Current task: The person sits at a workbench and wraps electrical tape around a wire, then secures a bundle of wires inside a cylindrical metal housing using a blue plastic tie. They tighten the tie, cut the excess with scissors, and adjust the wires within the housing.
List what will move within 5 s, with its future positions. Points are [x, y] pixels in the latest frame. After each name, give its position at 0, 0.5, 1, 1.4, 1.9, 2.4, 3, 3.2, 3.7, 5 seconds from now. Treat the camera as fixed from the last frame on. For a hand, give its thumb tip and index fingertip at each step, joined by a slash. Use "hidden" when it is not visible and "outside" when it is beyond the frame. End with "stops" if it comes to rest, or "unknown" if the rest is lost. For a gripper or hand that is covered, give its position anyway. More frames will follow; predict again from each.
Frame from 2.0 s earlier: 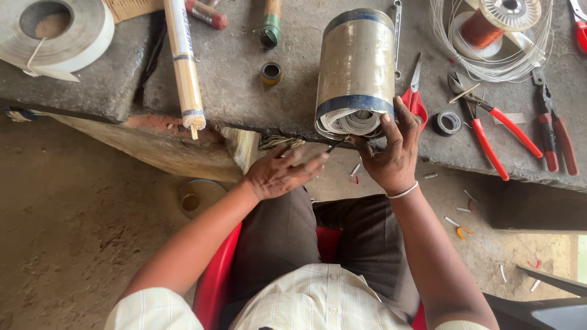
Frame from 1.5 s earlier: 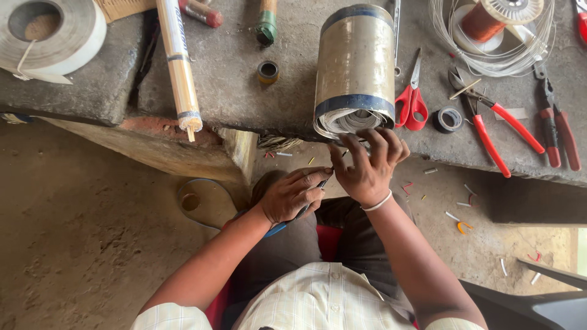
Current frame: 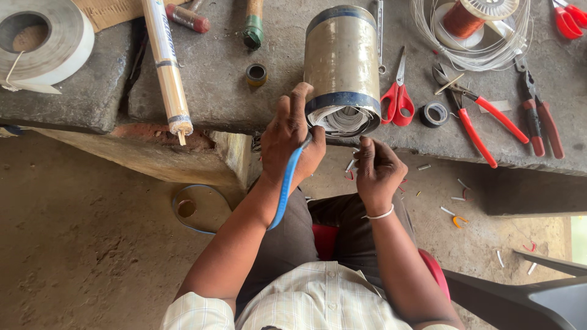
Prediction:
black and blue cable: [291, 170] [292, 201] [260, 208] [260, 208] [260, 208] [260, 208] [260, 208] [260, 208] [260, 208] [276, 169]
left hand: [313, 125]/[307, 84] [306, 154]/[308, 138] [356, 154]/[347, 115] [371, 141]/[358, 116] [374, 137]/[362, 124] [368, 132]/[363, 124] [358, 135]/[356, 135] [359, 132]/[358, 129] [342, 168]/[346, 140] [300, 153]/[294, 130]
right hand: [365, 138]/[364, 141] [362, 139]/[364, 134] [360, 161]/[367, 152] [337, 193]/[342, 179] [334, 201]/[336, 190] [384, 143]/[406, 126] [370, 121]/[384, 103] [368, 121]/[383, 103] [379, 179]/[404, 162] [319, 151]/[326, 151]

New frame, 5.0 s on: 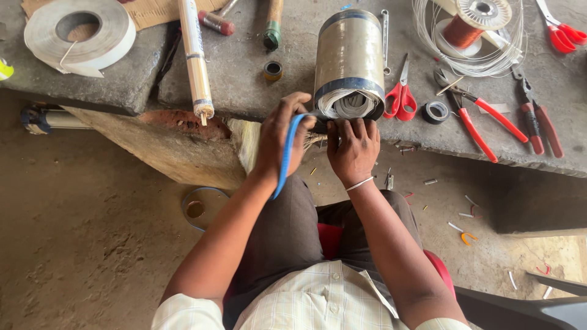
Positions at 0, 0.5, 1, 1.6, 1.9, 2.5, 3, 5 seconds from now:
black and blue cable: [290, 142] [273, 167] stops
left hand: [314, 117]/[309, 95] [281, 145]/[279, 125] [289, 168]/[292, 160] [305, 185]/[305, 175] [298, 189]/[302, 180] [303, 203]/[301, 200] [309, 204]/[306, 200] outside
right hand: [331, 123]/[337, 123] [346, 179]/[351, 166] [347, 177]/[351, 169] [322, 172]/[320, 172] [320, 176]/[321, 176] [317, 194]/[319, 188] [319, 196]/[320, 188] [343, 168]/[346, 162]

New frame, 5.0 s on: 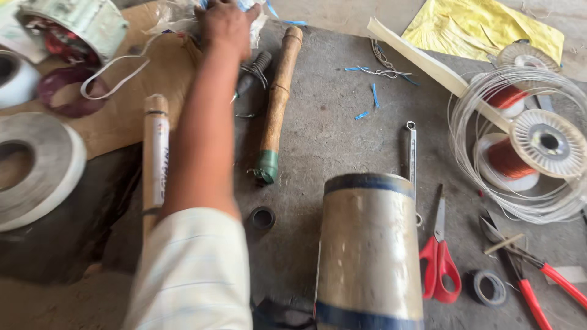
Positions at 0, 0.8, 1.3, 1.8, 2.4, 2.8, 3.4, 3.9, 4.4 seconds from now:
blue plastic tie string: [292, 22] [273, 35] [251, 51] [228, 150] [266, 38] [234, 49] outside outside outside
clear printed plastic bag with blue twine: [188, 16] [181, 20] [173, 24] [206, 115] [178, 125] stops
right hand: [360, 319]/[363, 306] outside outside outside outside/[359, 327] outside/[358, 326] outside outside outside

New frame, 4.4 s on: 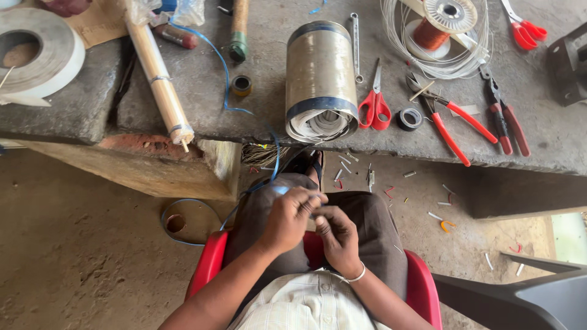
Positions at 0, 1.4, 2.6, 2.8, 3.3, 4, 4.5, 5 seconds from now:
blue plastic tie string: [277, 160] [276, 151] [273, 146] [275, 146] [282, 149] [287, 154] [276, 155] [260, 133]
left hand: [319, 197]/[324, 194] [325, 130]/[324, 117] [347, 133]/[333, 114] [344, 134]/[334, 122] [345, 130]/[333, 121] [350, 125]/[338, 119] [318, 171]/[326, 146] [323, 136]/[324, 113]
right hand: [318, 219]/[314, 214] [322, 205]/[318, 205] [320, 207]/[319, 202] [314, 211]/[314, 205] [309, 214]/[309, 206] [307, 221]/[307, 212] [306, 225]/[307, 217] [309, 227]/[307, 217]

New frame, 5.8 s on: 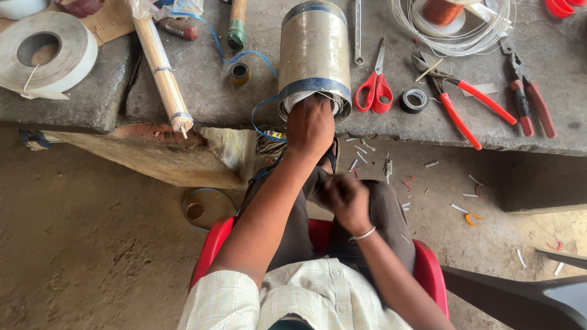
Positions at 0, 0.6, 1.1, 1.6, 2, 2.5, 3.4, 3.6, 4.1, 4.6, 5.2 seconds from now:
blue plastic tie string: [254, 115] [263, 114] [322, 134] [314, 126] [306, 120] [322, 132] [331, 129] [330, 128] [334, 128] [332, 124] [343, 127]
left hand: [325, 108]/[325, 107] [331, 114]/[329, 110] [314, 147]/[321, 120] [316, 148]/[321, 132] [311, 123]/[311, 118] [308, 115]/[307, 97] [322, 109]/[324, 102] [323, 115]/[323, 107] [323, 109]/[319, 98] [327, 104]/[326, 111] [320, 112]/[322, 93]
right hand: [329, 184]/[329, 182] [343, 126]/[343, 117] [326, 153]/[341, 144] [357, 138]/[322, 124] [339, 133]/[332, 136] [337, 131]/[338, 117] [334, 135]/[338, 118] [333, 134]/[337, 118] [335, 135]/[338, 116] [334, 126]/[347, 119] [357, 138]/[352, 141]

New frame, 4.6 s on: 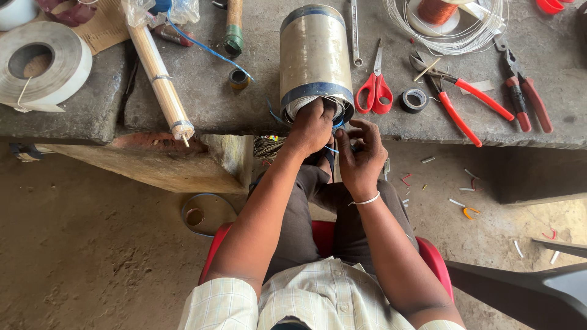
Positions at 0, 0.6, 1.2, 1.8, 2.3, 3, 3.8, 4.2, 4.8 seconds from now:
blue plastic tie string: [336, 127] [349, 131] [337, 132] [342, 135] [342, 134] [326, 159] [330, 150] [342, 134] [342, 132]
left hand: [331, 108]/[329, 114] [326, 116]/[326, 97] [333, 118]/[331, 102] [342, 104]/[333, 115] [342, 107]/[338, 109] [330, 125]/[309, 118] [313, 127]/[313, 119] [328, 125]/[326, 105] [341, 129]/[344, 131]
right hand: [340, 130]/[353, 123] [364, 141]/[359, 144] [340, 151]/[340, 154] [348, 153]/[346, 155] [350, 153]/[347, 155] [334, 166]/[335, 159] [334, 164]/[337, 160] [354, 156]/[352, 158] [353, 158]/[346, 156]

